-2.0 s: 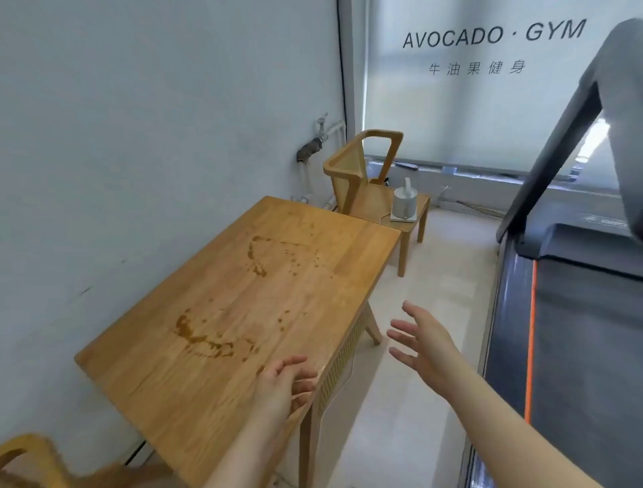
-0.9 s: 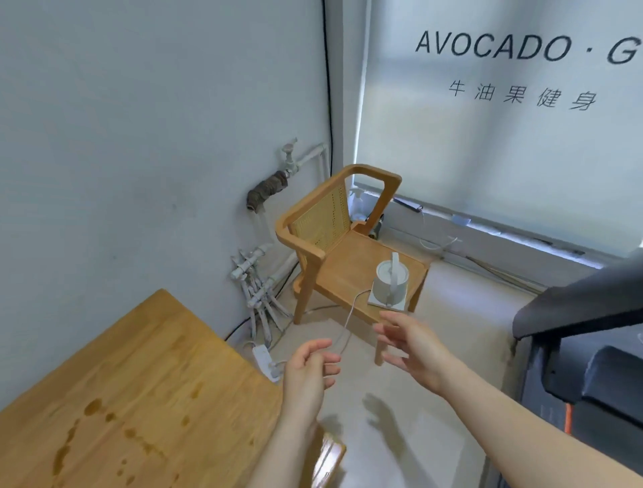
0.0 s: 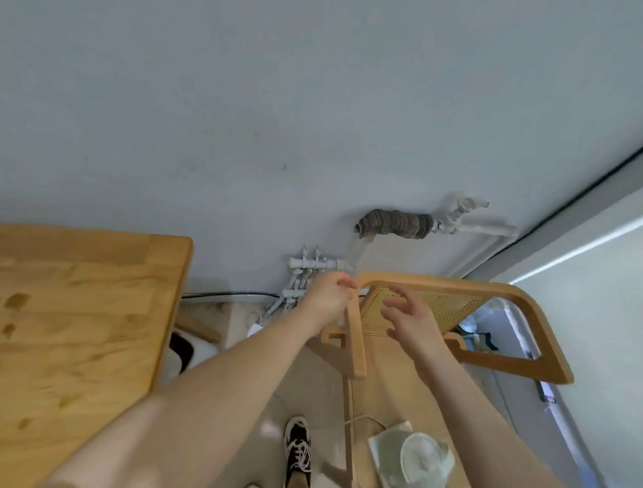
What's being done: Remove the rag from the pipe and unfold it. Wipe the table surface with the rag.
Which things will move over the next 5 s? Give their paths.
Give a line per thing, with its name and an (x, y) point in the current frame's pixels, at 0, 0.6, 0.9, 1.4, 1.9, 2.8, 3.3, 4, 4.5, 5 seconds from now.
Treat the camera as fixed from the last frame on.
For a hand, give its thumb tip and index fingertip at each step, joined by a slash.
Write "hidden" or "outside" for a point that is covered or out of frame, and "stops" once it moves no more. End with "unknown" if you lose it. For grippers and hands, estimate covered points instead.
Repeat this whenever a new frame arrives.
gray striped rag: (395, 223) (395, 223) (403, 217) (364, 238) (316, 259) (126, 407) outside outside (101, 469) outside
left hand: (348, 290)/(361, 288) (366, 230)/(355, 221) (385, 214)/(389, 221) (370, 166)/(364, 199) (261, 295)/(237, 291) (110, 466)/(83, 326) outside outside outside outside
right hand: (385, 308)/(385, 284) (372, 248)/(375, 223) (380, 239)/(382, 209) (379, 183)/(358, 210) (344, 153)/(309, 169) (198, 388)/(133, 336) outside/(14, 450) outside/(3, 474) (92, 485)/(79, 450) outside

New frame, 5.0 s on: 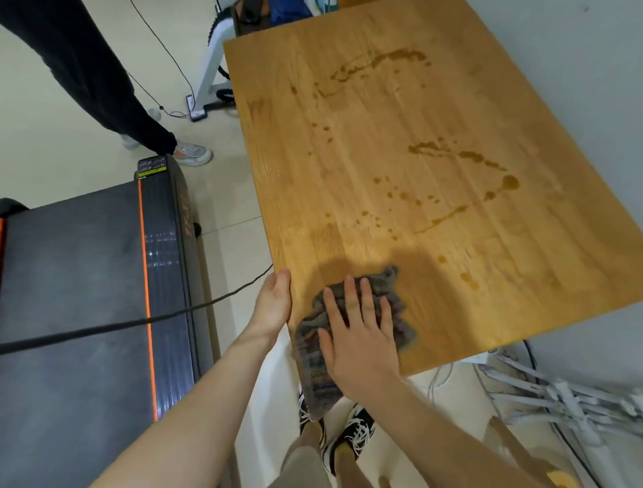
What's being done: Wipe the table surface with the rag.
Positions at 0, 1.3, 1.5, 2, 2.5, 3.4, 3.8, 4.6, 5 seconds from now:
gray striped rag: (347, 327) (311, 246) (326, 289) (328, 236) (304, 208) (291, 138) (290, 138) (277, 99) (267, 103)
left hand: (286, 267)/(293, 276) (255, 173)/(262, 185) (255, 174)/(263, 189) (255, 173)/(261, 187) (261, 174)/(263, 179) (249, 119)/(248, 133) (246, 115)/(250, 132) (248, 119)/(251, 131) (241, 73)/(242, 86)
right hand: (322, 329)/(332, 294) (293, 248)/(299, 216) (313, 292)/(306, 262) (319, 238)/(319, 222) (293, 204)/(303, 187) (280, 138)/(290, 122) (282, 124)/(291, 111) (272, 93)/(273, 75) (251, 88)/(268, 83)

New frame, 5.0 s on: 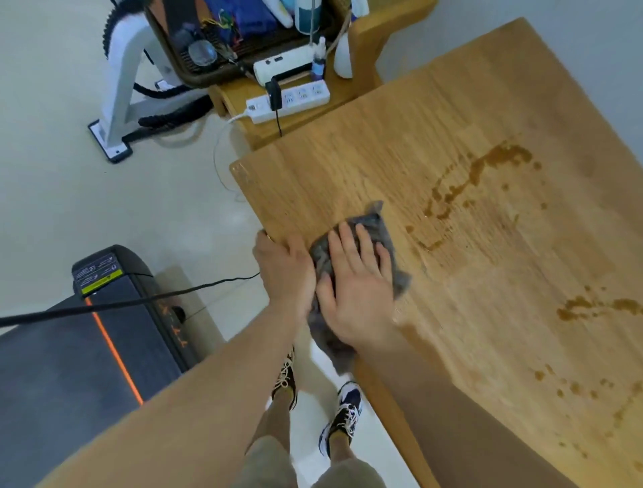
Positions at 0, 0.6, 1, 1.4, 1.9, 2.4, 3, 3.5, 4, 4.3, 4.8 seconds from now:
gray striped rag: (354, 282) (325, 225) (322, 222) (315, 161) (296, 166) (292, 156) (341, 196) (356, 227) (347, 240) (402, 329) (375, 291)
left hand: (290, 231)/(281, 230) (234, 152)/(248, 167) (231, 155)/(247, 168) (231, 155)/(247, 168) (233, 156)/(249, 169) (234, 156)/(238, 153) (239, 156)/(255, 163) (237, 157)/(253, 165) (252, 160)/(252, 153) (325, 193)/(322, 161) (328, 197)/(327, 162)
right hand: (326, 268)/(333, 233) (303, 212)/(310, 174) (300, 222)/(296, 182) (290, 153)/(292, 132) (252, 130)/(278, 151) (249, 137)/(274, 156) (314, 195)/(320, 158) (326, 229)/(335, 189) (314, 231)/(332, 198) (368, 326)/(375, 283) (341, 288)/(352, 246)

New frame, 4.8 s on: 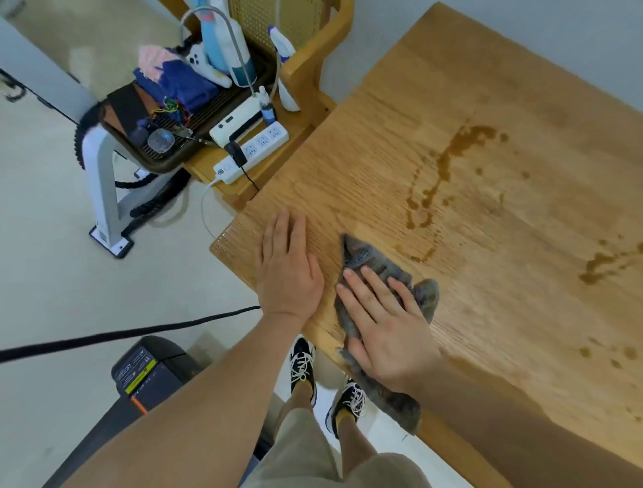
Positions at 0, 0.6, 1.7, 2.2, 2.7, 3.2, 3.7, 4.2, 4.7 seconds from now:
gray striped rag: (384, 322) (306, 208) (315, 165) (297, 182) (324, 198) (326, 218) (447, 342) (484, 358) (494, 355)
left hand: (306, 248)/(296, 214) (257, 182)/(260, 200) (255, 185)/(259, 194) (254, 187)/(255, 195) (256, 185)/(258, 194) (253, 182)/(258, 192) (302, 197)/(303, 158) (355, 222)/(347, 184) (353, 223)/(347, 185)
right hand: (350, 330)/(347, 284) (273, 205)/(279, 177) (285, 146)/(309, 152) (265, 172)/(292, 178) (294, 203)/(322, 179) (288, 197)/(305, 167) (415, 312)/(427, 278) (465, 316)/(485, 290) (484, 317)/(503, 291)

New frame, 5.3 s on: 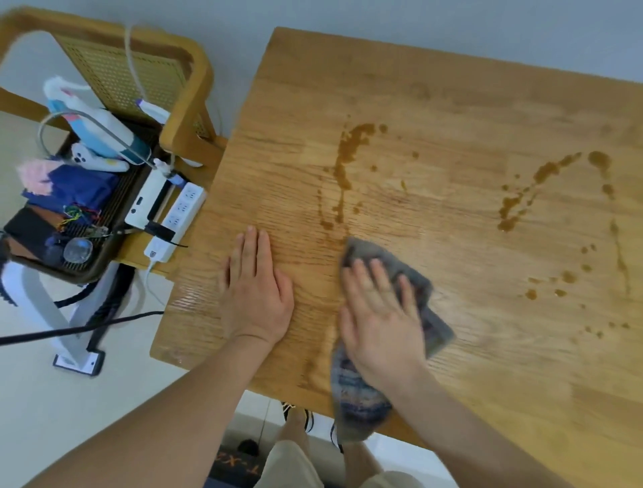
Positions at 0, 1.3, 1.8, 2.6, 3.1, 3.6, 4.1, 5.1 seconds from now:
gray striped rag: (382, 327) (303, 263) (313, 261) (340, 233) (343, 233) (274, 256) (274, 161) (270, 216)
left hand: (277, 267)/(259, 233) (224, 201)/(215, 173) (226, 204)/(218, 176) (224, 199)/(218, 172) (223, 201)/(218, 173) (221, 203)/(217, 176) stops
right hand: (345, 302)/(348, 270) (287, 235)/(293, 210) (299, 231)/(307, 205) (328, 202)/(341, 184) (350, 210)/(357, 190) (262, 249)/(282, 220) (262, 140)/(272, 119) (263, 207)/(270, 189)

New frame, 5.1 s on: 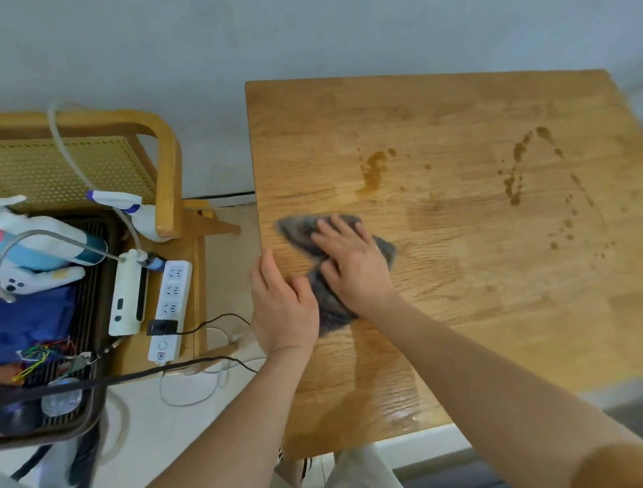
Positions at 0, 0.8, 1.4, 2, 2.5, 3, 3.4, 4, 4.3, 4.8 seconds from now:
gray striped rag: (334, 264) (351, 259) (344, 224) (353, 233) (355, 229) (363, 225) (361, 225) (385, 230) (351, 174) (369, 200)
left hand: (293, 273)/(269, 248) (299, 274)/(274, 249) (290, 214)/(284, 192) (291, 217)/(283, 191) (291, 214)/(283, 190) (291, 216)/(284, 192) (289, 219)/(284, 193) (290, 216)/(283, 192) (289, 217)/(283, 194) (290, 207)/(287, 200)
right hand: (329, 259)/(317, 239) (336, 272)/(325, 233) (315, 216)/(306, 197) (330, 231)/(324, 207) (332, 227)/(322, 203) (342, 223)/(332, 197) (335, 228)/(325, 199) (364, 232)/(347, 206) (324, 166)/(322, 141) (345, 194)/(339, 168)

